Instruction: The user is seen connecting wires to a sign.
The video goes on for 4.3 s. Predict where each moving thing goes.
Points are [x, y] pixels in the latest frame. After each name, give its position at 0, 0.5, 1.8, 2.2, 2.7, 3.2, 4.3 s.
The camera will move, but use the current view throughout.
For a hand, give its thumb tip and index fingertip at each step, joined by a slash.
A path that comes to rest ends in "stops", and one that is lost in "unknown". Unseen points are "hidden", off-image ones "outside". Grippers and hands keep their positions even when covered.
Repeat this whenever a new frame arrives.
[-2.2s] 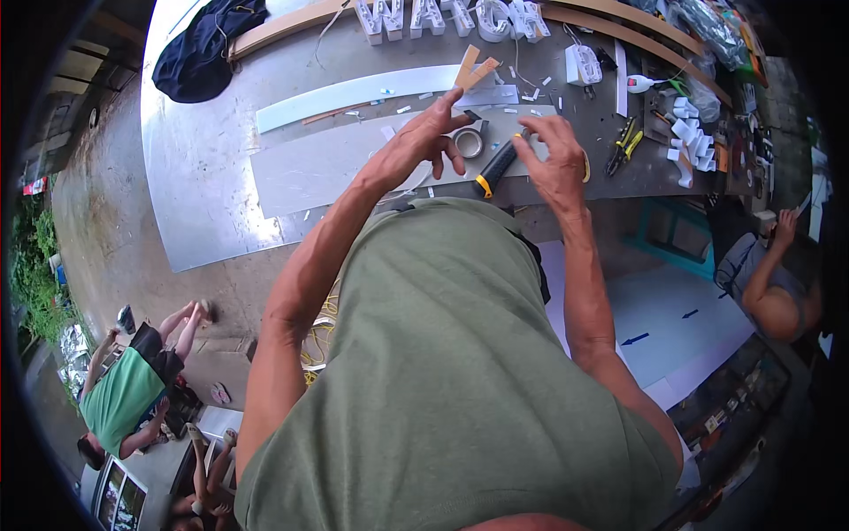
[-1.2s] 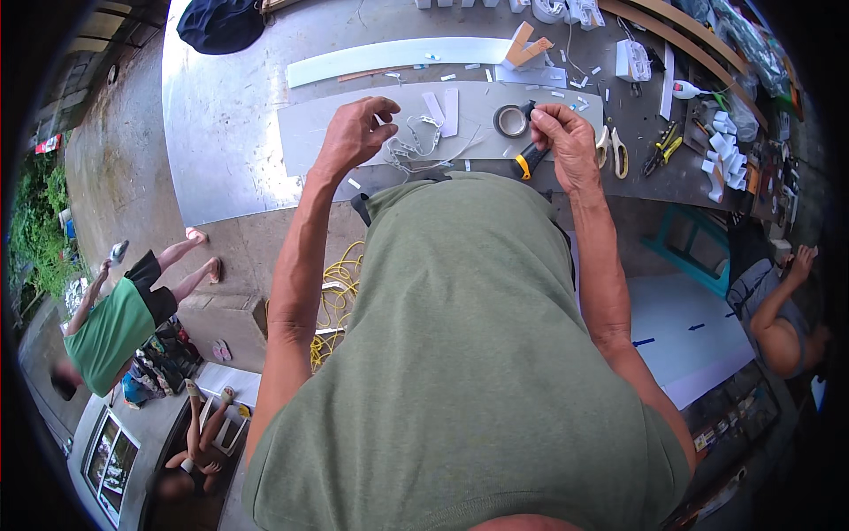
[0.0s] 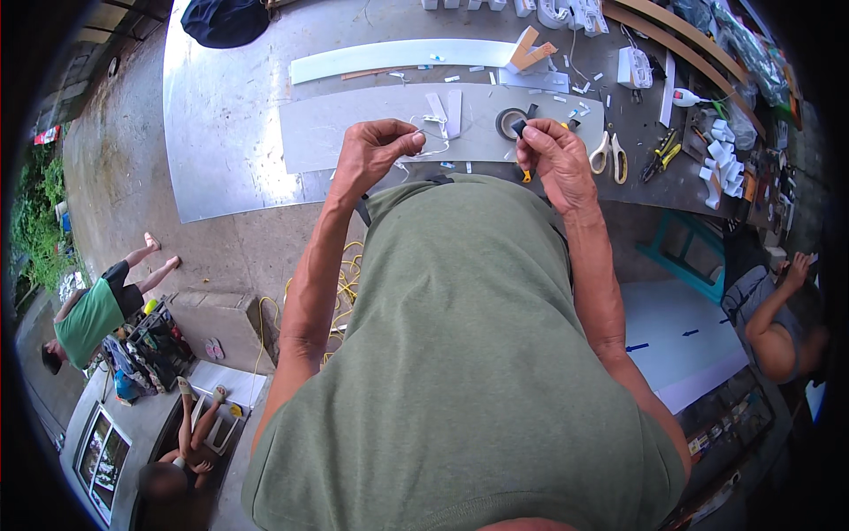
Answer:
small piece of black tape: [519, 127] [475, 130] [477, 105] [480, 91] [476, 92] [475, 93] [485, 147]
white wire string with LED modules: [427, 139] [462, 137] [462, 136] [464, 122] [462, 111] [459, 112] [447, 115]
left hand: [423, 138]/[418, 136] [456, 137]/[462, 138] [478, 147]/[470, 137] [484, 138]/[469, 122] [469, 128]/[465, 118] [471, 132]/[468, 123] [469, 146]/[461, 122]
right hand: [532, 130]/[526, 127] [489, 134]/[479, 131] [485, 108]/[479, 109] [487, 96]/[483, 96] [484, 97]/[478, 98] [487, 97]/[480, 95] [493, 149]/[490, 152]

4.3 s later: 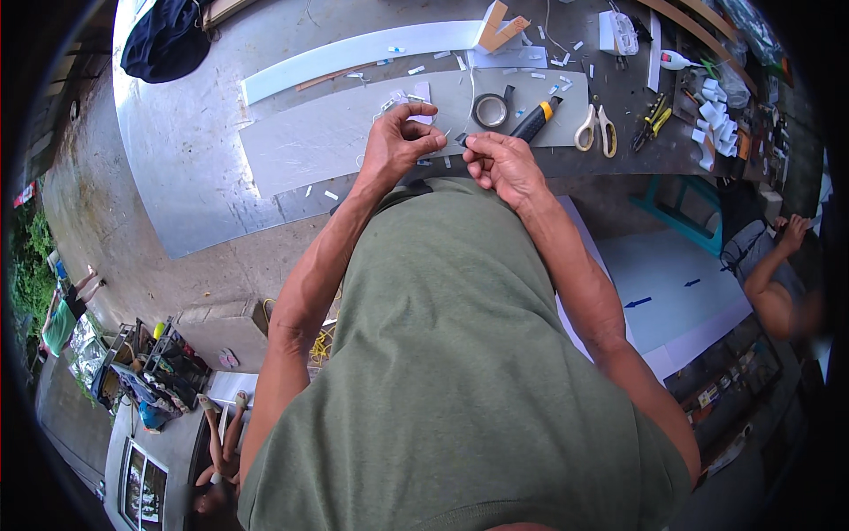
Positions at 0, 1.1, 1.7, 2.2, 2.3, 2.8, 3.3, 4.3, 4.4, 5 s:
small piece of black tape: [462, 138] [450, 140] [454, 140] [450, 133] [448, 133] [453, 150] [446, 161] [454, 160] [454, 159] [449, 154]
white wire string with LED modules: [414, 122] [413, 124] [412, 125] [411, 122] [411, 122] [412, 116] [410, 129] [421, 167] [422, 167] [425, 152]
left hand: [444, 140]/[433, 113] [445, 151]/[444, 132] [452, 149]/[445, 138] [447, 141]/[442, 138] [445, 142]/[440, 138] [445, 150]/[442, 149] [440, 165]/[435, 160] [443, 170]/[445, 153] [446, 170]/[448, 154] [444, 158]/[444, 149]
right hand: [470, 140]/[468, 142] [460, 140]/[455, 141] [461, 137]/[456, 139] [458, 136]/[453, 137] [458, 136]/[452, 139] [482, 128]/[475, 122] [456, 151]/[440, 137] [457, 155]/[455, 150] stops

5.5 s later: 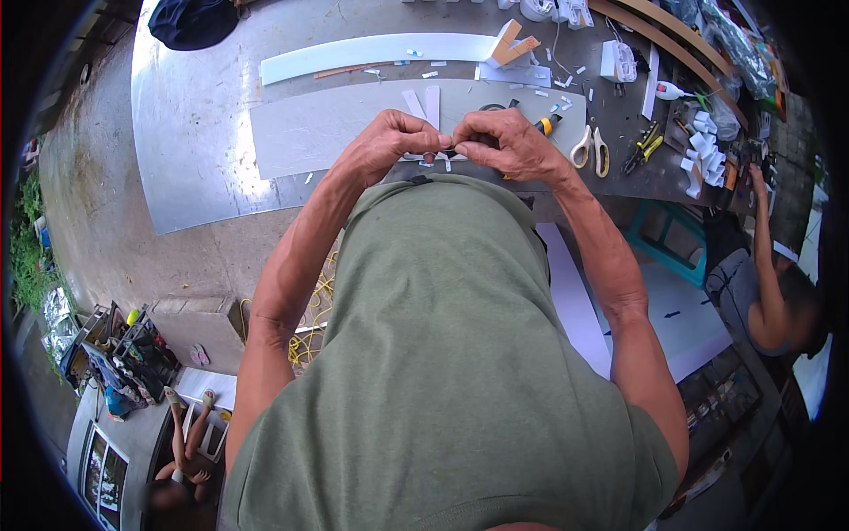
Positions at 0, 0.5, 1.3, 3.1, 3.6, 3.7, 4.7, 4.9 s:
white wire string with LED modules: [424, 158] [438, 156] [443, 158] [434, 163] [421, 155] stops
left hand: [445, 141]/[441, 151] [449, 161]/[444, 160] [447, 164]/[448, 162] [440, 155]/[444, 154] [444, 159]/[447, 153] stops
right hand: [461, 151]/[461, 144] [462, 153]/[459, 145] [457, 152]/[451, 135] [466, 165]/[454, 146] [462, 158]/[456, 146] [462, 158]/[456, 147] [467, 161]/[468, 127] [464, 156]/[468, 121]

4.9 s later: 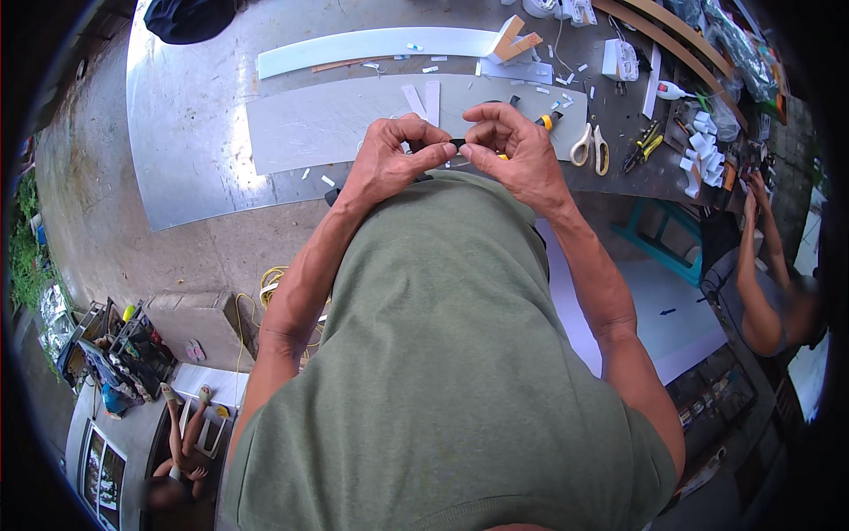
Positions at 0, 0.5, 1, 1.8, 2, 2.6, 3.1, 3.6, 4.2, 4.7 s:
right hand: [465, 153]/[469, 118] [463, 152]/[459, 140] [464, 154]/[459, 142] [466, 151]/[472, 145] [464, 158]/[469, 147] [462, 160]/[455, 141] [462, 159]/[459, 146] [461, 161]/[467, 153] [462, 154]/[457, 142] [465, 152]/[462, 144]

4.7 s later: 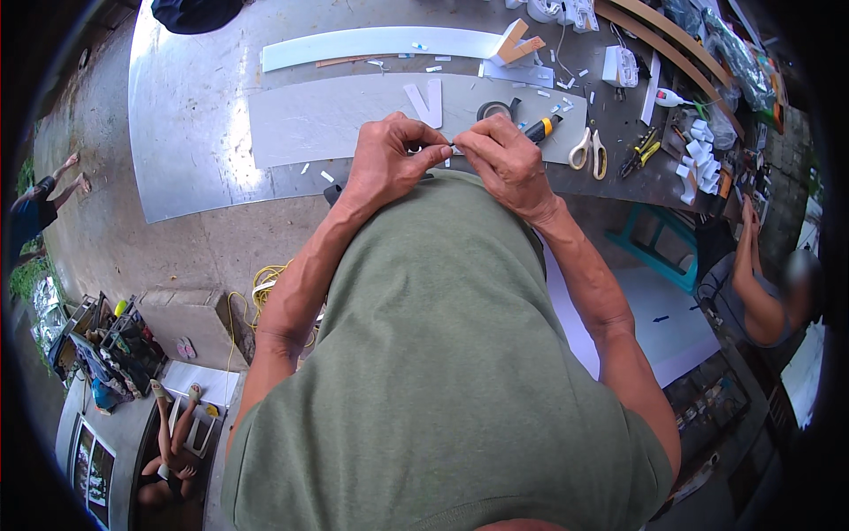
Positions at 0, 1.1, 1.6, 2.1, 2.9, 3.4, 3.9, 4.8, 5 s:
white wire string with LED modules: [431, 149] [435, 160] [440, 154] [434, 156] [432, 153] [432, 147] [439, 143] [456, 142] [456, 142]
roll of black electrical tape: [494, 113] [494, 113] [494, 113] [494, 113] [494, 113] [494, 113] [494, 113] [499, 113] [523, 104]
left hand: [449, 155]/[442, 143] [437, 149]/[442, 151] [442, 158]/[446, 155] [455, 166]/[455, 141] [449, 160]/[450, 147] [454, 162]/[446, 153] [453, 166]/[447, 157] [378, 80]/[382, 73] [427, 88]/[429, 67]
right hand: [466, 151]/[464, 142] [464, 156]/[457, 139] [461, 161]/[459, 152] [466, 155]/[465, 149] [467, 158]/[467, 150] [464, 164]/[464, 153] [461, 167]/[465, 160] [486, 131]/[498, 125] [519, 124]/[524, 113]

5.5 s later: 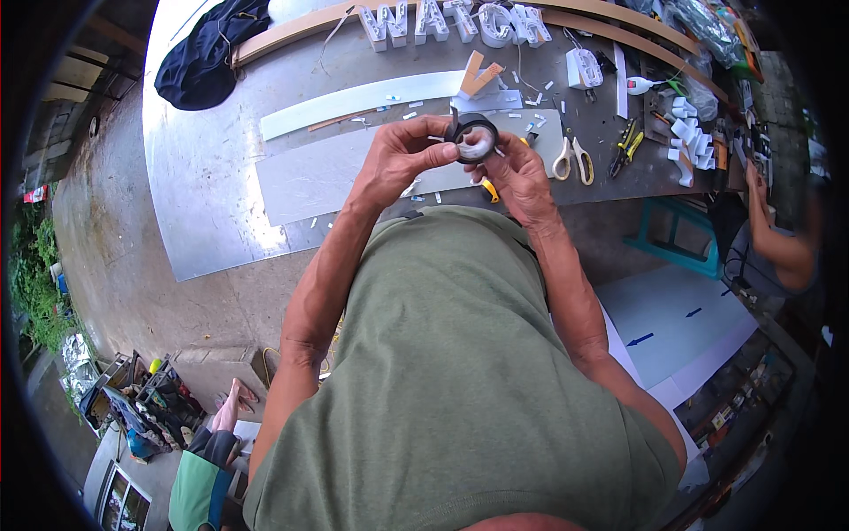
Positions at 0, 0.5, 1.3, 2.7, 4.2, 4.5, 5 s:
roll of black electrical tape: [474, 139] [440, 152] [421, 181] [441, 202] [415, 192] [413, 197] [419, 209]
cream-handled scissors: [572, 153] [572, 153] [572, 153] [572, 153] [563, 173] [533, 214] [511, 209]
left hand: [457, 155]/[461, 138] [453, 181]/[439, 160] [437, 185]/[429, 149] [459, 206]/[473, 161] [424, 208]/[424, 103] [423, 214]/[430, 104] [430, 221]/[445, 114]
right hand: [491, 156]/[483, 137] [463, 151]/[467, 143] [453, 180]/[459, 176] [493, 109]/[480, 146] [565, 193]/[554, 170] [551, 247]/[523, 199] [524, 240]/[500, 196]

